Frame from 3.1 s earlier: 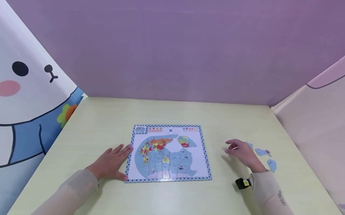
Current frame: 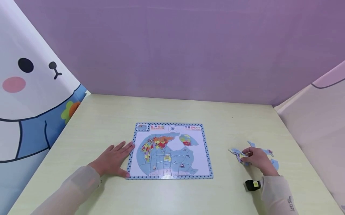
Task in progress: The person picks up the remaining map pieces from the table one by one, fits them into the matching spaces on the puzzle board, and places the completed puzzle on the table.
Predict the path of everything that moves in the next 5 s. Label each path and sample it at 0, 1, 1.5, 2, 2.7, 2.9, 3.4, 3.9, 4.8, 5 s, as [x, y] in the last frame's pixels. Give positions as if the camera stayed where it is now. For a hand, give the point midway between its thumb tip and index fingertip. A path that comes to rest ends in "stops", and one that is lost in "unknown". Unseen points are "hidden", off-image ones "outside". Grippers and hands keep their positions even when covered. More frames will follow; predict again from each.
blue puzzle piece with yellow-green landmass: [240, 155] [232, 155] [226, 154] [220, 154] [212, 155] [209, 155] [204, 155] [199, 155] stops
right hand: [242, 157] [237, 155] [231, 153] [225, 154] [216, 155] [213, 155] [207, 154] [202, 153] [200, 153] [200, 153]

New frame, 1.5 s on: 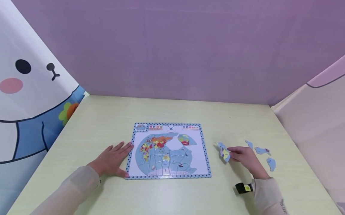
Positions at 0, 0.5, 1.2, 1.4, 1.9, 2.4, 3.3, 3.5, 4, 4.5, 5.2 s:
blue puzzle piece with yellow-green landmass: [224, 153] [218, 154] [210, 154] [208, 155] [202, 155] [198, 155] stops
right hand: [229, 153] [223, 154] [214, 154] [211, 154] [205, 153] [201, 153] [198, 153] stops

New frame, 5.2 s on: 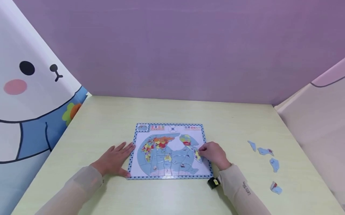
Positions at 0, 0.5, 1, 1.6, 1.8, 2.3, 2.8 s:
right hand: [198, 154] [196, 155] [193, 154] [199, 153] [214, 153] [257, 162] [271, 172]

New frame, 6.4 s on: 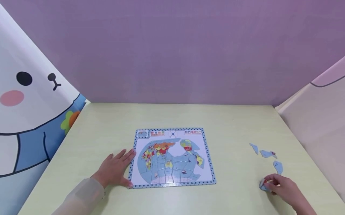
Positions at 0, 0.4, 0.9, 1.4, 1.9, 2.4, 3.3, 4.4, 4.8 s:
blue puzzle piece with red land strip: [264, 185] [242, 175] [225, 172] [216, 172] [207, 170] [202, 170] [199, 169] stops
right hand: [264, 183] [242, 174] [227, 171] [218, 169] [208, 168] [204, 168] [200, 170] [197, 170] [197, 171]

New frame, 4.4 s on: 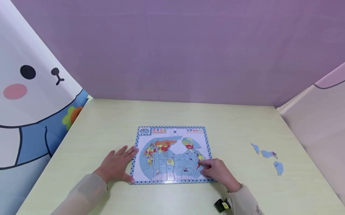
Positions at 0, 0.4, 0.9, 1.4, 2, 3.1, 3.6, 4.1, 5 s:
long blue puzzle piece with dark red picture: [269, 154] [269, 154] [269, 154] [269, 154] [269, 154] hidden [268, 154] [269, 153] [252, 148]
right hand: [198, 168] [198, 169] [201, 170] [203, 174] [211, 168] unknown

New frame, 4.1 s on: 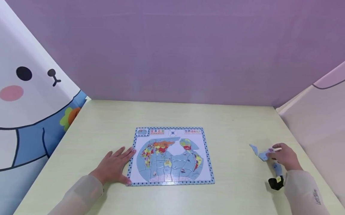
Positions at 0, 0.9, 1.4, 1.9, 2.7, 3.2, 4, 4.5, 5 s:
long blue puzzle piece with dark red picture: [267, 154] [250, 149] [229, 147] [207, 145] [190, 143] [187, 142] [178, 144] [179, 145] [178, 147]
right hand: [270, 152] [248, 145] [228, 142] [207, 140] [186, 137] [184, 138] [178, 140] stops

